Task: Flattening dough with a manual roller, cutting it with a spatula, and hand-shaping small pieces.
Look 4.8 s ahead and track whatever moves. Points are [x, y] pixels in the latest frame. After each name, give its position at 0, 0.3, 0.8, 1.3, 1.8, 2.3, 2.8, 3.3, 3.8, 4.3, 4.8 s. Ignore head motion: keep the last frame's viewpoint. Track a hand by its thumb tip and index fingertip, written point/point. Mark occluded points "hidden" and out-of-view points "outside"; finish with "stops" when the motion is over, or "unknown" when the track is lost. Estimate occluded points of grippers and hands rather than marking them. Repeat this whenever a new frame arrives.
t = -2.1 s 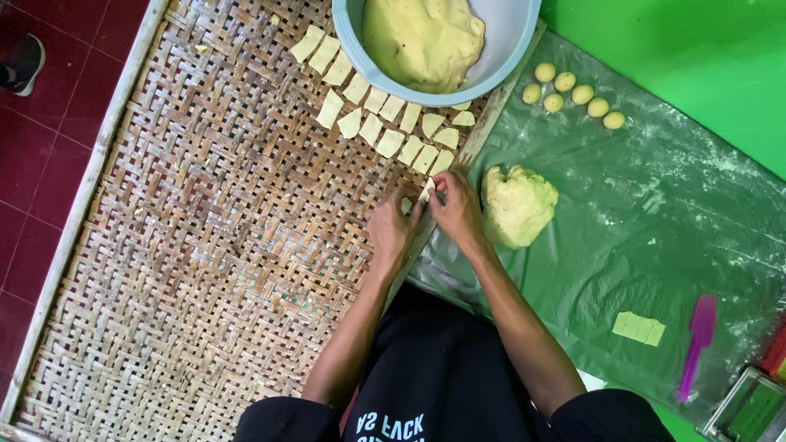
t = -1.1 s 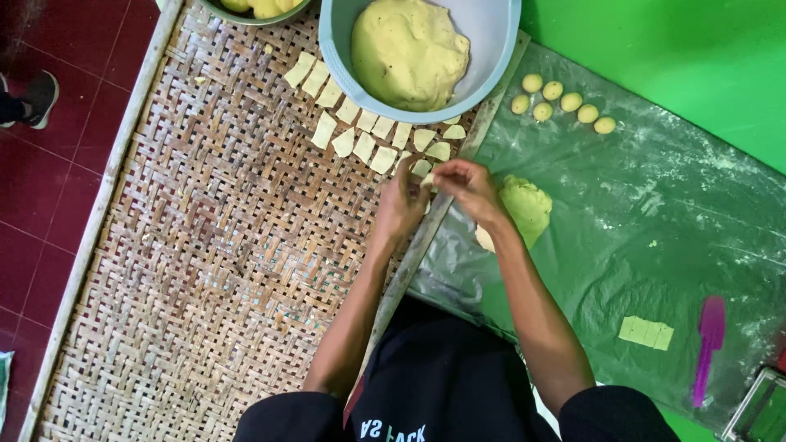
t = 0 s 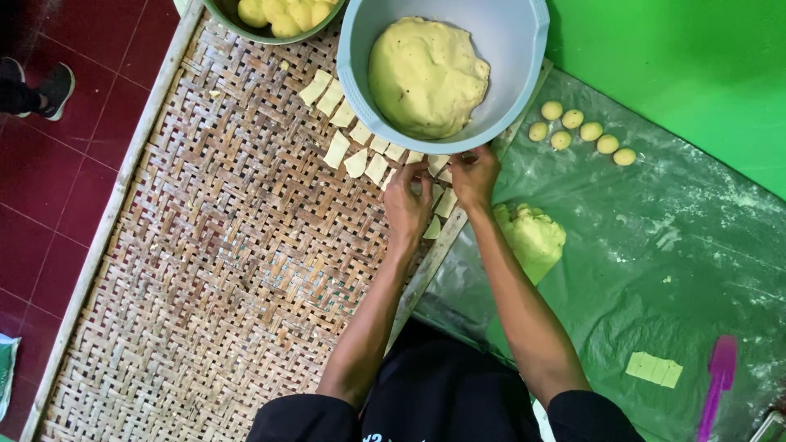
rectangular dough slice: [635, 363] [635, 363] [635, 363] [635, 363] [635, 363] [635, 363] [635, 363] [635, 363] [635, 363] [635, 363] [672, 349]
rectangular dough slice: [673, 376] [673, 376] [673, 376] [673, 376] [673, 376] [673, 376] [673, 376] [673, 376] [673, 376] [698, 351] [690, 347]
left hand: [422, 176]/[426, 165] [425, 172]/[431, 165] [422, 168]/[423, 167] [429, 159]/[427, 160] [433, 158]/[425, 155] [427, 156]/[420, 152] [441, 216]/[440, 217] [537, 283]/[533, 284] [641, 341]/[645, 335] [645, 329]/[647, 321] [645, 327]/[644, 323]
right hand: [455, 157]/[456, 150] [453, 152]/[458, 146] [451, 151]/[449, 151] [439, 156]/[443, 147] [445, 154]/[455, 145] [450, 158]/[455, 158] [483, 174]/[482, 169] [533, 266]/[535, 260] [661, 354]/[669, 350] [685, 342]/[693, 339] [676, 336]/[685, 334]

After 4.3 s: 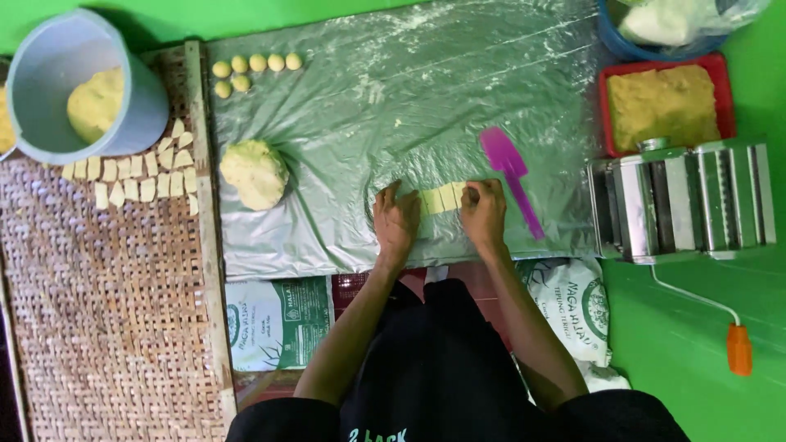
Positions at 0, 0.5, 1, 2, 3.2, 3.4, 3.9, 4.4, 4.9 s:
rectangular dough slice: [425, 201] [423, 203] [410, 201] [256, 271] hidden hidden hidden [131, 257] [139, 246]
rectangular dough slice: [461, 193] [460, 193] [460, 189] [242, 253] [162, 223] [165, 222] [165, 224] [172, 221] [172, 221]
left hand: [419, 202]/[418, 194] [420, 200]/[417, 197] [408, 203]/[406, 200] [238, 260]/[254, 256] [159, 236]/[169, 235] [158, 236]/[169, 235] [153, 241]/[163, 239] [116, 252]/[117, 242] [112, 252]/[113, 245]
right hand: [466, 193]/[467, 185] [463, 192]/[466, 185] [463, 192]/[462, 185] [239, 247]/[237, 238] [158, 222]/[150, 215] [160, 220]/[151, 214] [156, 219]/[152, 217] [136, 224]/[133, 221] [137, 248]/[139, 241]

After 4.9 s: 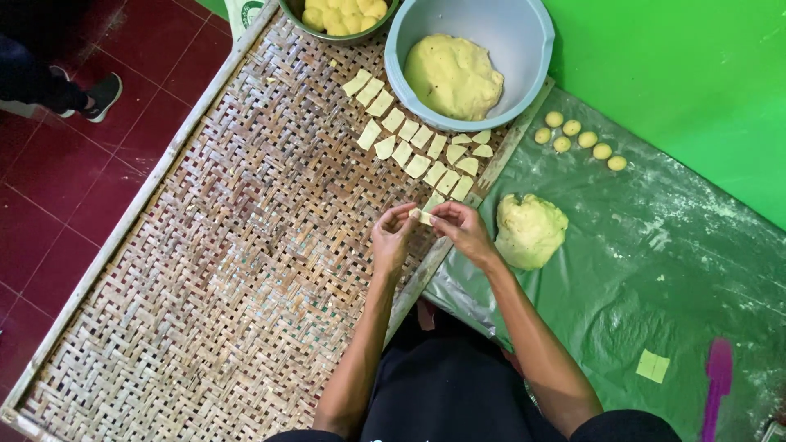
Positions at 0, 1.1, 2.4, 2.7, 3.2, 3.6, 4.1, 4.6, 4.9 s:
rectangular dough slice: [424, 216] [426, 200] [422, 183] stops
rectangular dough slice: [646, 363] [646, 363] [646, 363] [646, 363] [646, 363] [661, 341] [670, 344] [638, 334] [605, 331]
rectangular dough slice: [660, 368] [660, 368] [660, 368] [660, 368] [660, 368] [677, 346] [678, 341] [701, 355] [652, 334]
left hand: [421, 214]/[413, 204] [422, 211]/[421, 207] [421, 216]/[425, 206] [558, 284]/[564, 278] [662, 340]/[672, 327] [666, 336]/[666, 329] [677, 341]/[675, 337] [644, 332]/[644, 323] [614, 323]/[612, 320]
right hand: [430, 221]/[430, 213] [431, 193]/[431, 191] [570, 296]/[570, 291] [611, 325]/[619, 316] [693, 354]/[706, 343] [689, 347]/[702, 345] [684, 347]/[695, 340] [708, 361]/[708, 356] [662, 330]/[659, 324]

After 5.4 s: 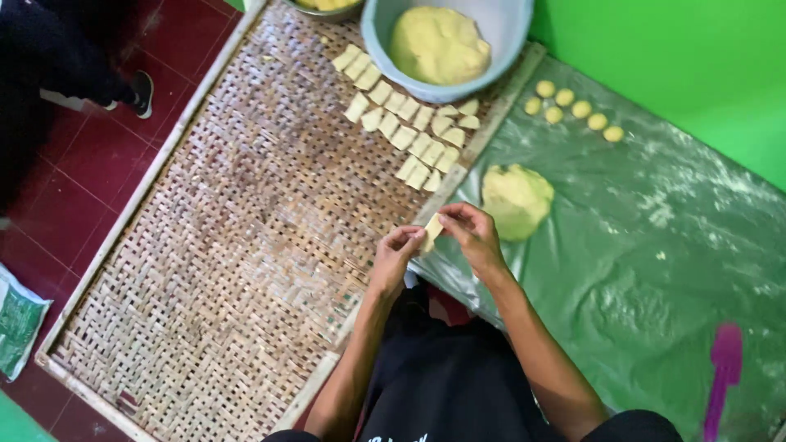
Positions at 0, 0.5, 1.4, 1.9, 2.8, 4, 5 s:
rectangular dough slice: [425, 244] [406, 226] [372, 194] [372, 172] [375, 165] [372, 157] [372, 157]
rectangular dough slice: [434, 227] [391, 174] [386, 166] stops
left hand: [425, 234]/[424, 231] [383, 181]/[383, 185] [370, 188]/[365, 177] [366, 176]/[363, 173] [368, 176]/[366, 172] [462, 224]/[466, 220] [543, 210]/[530, 173]
right hand: [439, 217]/[438, 212] [395, 170]/[395, 166] [395, 164]/[396, 163] [371, 172]/[373, 161] [384, 161]/[384, 158] [499, 257]/[500, 250] [590, 143]/[611, 125]

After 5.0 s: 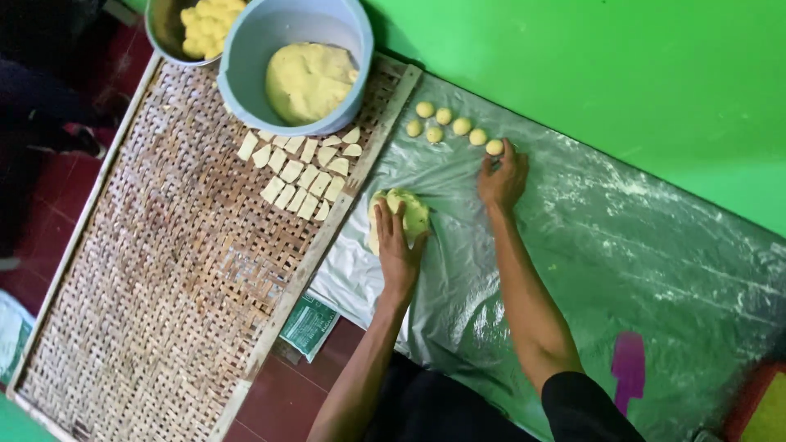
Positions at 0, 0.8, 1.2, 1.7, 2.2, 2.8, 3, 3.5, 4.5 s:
small yellow dough ball: [495, 147] [447, 260] [355, 332] [306, 365] [293, 374] [305, 367] [307, 362] [320, 364] [303, 375]
left hand: [429, 237]/[404, 202] [397, 241]/[394, 229] [362, 336]/[369, 342] [316, 362]/[327, 364] [308, 374]/[318, 377] [319, 358]/[326, 357] [320, 357]/[326, 353] [332, 354]/[338, 348] [320, 371]/[317, 351]
right hand: [487, 160]/[503, 141] [440, 268]/[451, 262] [363, 345]/[366, 326] [303, 377]/[289, 359] [298, 386]/[280, 365] [294, 383]/[285, 363] [298, 377]/[290, 363] [307, 377]/[300, 366] [290, 390]/[277, 377]

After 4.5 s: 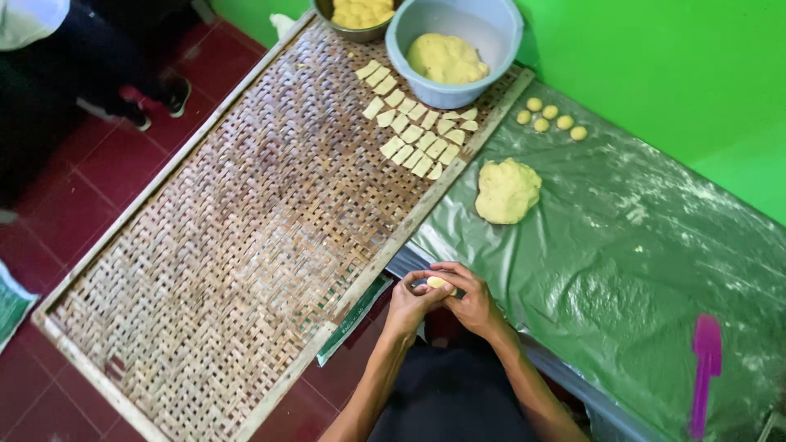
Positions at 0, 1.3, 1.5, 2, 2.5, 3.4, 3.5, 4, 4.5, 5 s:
small yellow dough ball: [438, 284] [499, 292] [508, 289] [521, 285] [518, 274] [531, 273] [532, 273] [531, 279] [531, 279] [521, 277]
left hand: [450, 286]/[435, 277] [507, 289]/[495, 284] [507, 285]/[499, 286] [508, 279]/[506, 283] [512, 269]/[504, 268] [548, 272]/[540, 279] [548, 273]/[537, 278] [538, 278]/[535, 282] [540, 278]/[537, 282] [509, 264]/[509, 279]
right hand: [431, 290]/[423, 274] [506, 301]/[491, 289] [512, 301]/[500, 283] [524, 296]/[517, 281] [528, 273]/[518, 267] [531, 284]/[522, 265] [532, 284]/[525, 266] [531, 291]/[519, 267] [528, 288]/[518, 272] [518, 283]/[520, 267]

